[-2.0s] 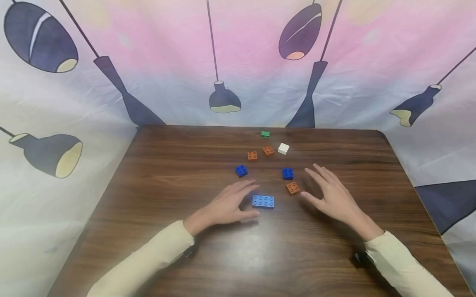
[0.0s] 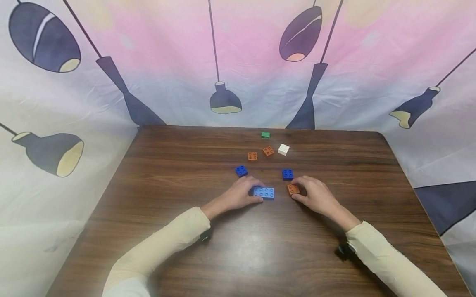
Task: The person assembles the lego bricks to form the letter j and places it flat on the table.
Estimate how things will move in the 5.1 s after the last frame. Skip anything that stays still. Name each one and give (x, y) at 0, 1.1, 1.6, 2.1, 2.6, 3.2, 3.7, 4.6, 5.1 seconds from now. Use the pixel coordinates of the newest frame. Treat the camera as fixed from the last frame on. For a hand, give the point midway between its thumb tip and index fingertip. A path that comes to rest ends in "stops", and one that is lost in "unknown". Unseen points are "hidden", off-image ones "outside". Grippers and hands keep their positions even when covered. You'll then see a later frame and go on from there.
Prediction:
orange square lego brick: (293, 189) (285, 184) (279, 187) (276, 189) stops
right hand: (286, 190) (277, 184) (271, 187) (267, 190) stops

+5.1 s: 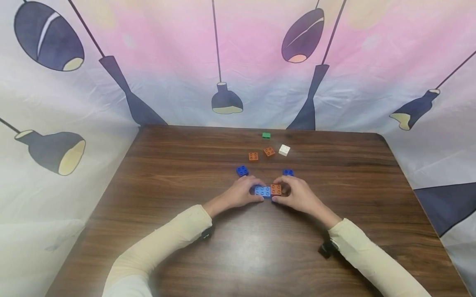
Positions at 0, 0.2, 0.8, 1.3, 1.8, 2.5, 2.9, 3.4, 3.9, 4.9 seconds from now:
dark blue square lego brick: (242, 171) (242, 171) (242, 171) (242, 171) (242, 171) (242, 172) (244, 173) (248, 177) (252, 186) (254, 188)
left hand: (259, 194) (259, 194) (259, 194) (252, 184) (240, 174) (239, 172) (241, 173) (245, 178) (250, 188) (252, 192)

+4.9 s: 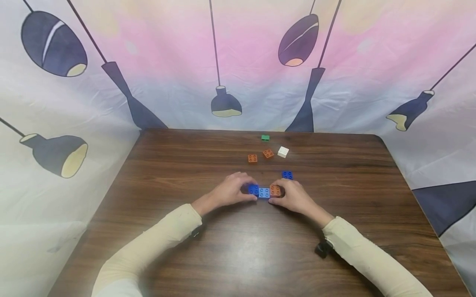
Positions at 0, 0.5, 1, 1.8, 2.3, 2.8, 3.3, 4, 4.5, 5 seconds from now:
left hand: (252, 193) (252, 193) (252, 193) (252, 193) (252, 193) (257, 193) (262, 193) stops
right hand: (264, 195) (264, 195) (264, 195) (264, 195) (264, 195) (264, 195) (267, 193) (280, 182) (283, 176) (282, 176)

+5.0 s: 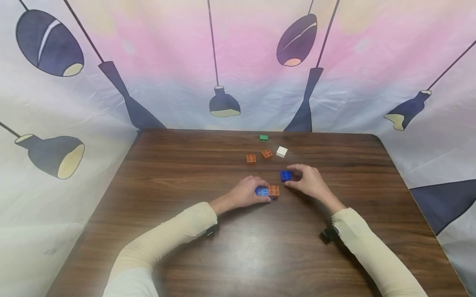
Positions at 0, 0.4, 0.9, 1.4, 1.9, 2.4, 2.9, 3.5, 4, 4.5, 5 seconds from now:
dark blue square lego brick: (286, 176) (286, 176) (286, 176) (285, 173) (280, 176) (276, 183) (275, 186) stops
right hand: (281, 176) (281, 176) (281, 177) (279, 173) (273, 176) (270, 184) (269, 188) stops

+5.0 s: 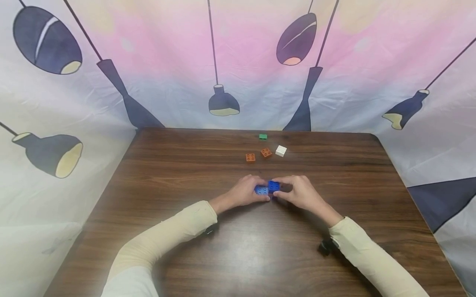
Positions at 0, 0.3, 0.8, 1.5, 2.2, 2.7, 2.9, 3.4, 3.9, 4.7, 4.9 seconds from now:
right hand: (267, 187) (267, 187) (267, 187) (268, 188) (267, 188) (268, 188) (267, 189) (271, 176) (277, 156) (277, 148) (277, 148)

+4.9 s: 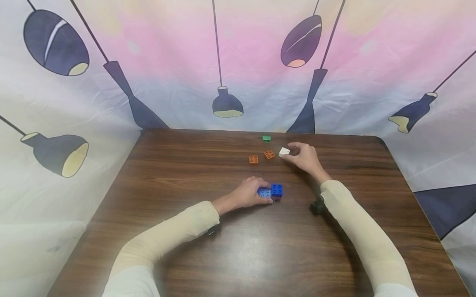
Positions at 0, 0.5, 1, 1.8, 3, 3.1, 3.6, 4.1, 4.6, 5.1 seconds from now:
white square lego brick: (284, 153) (284, 152) (286, 152) (287, 153) (280, 172) (280, 175) (279, 184) stops
right hand: (280, 150) (279, 151) (280, 152) (280, 153) (274, 173) (274, 175) (272, 185) stops

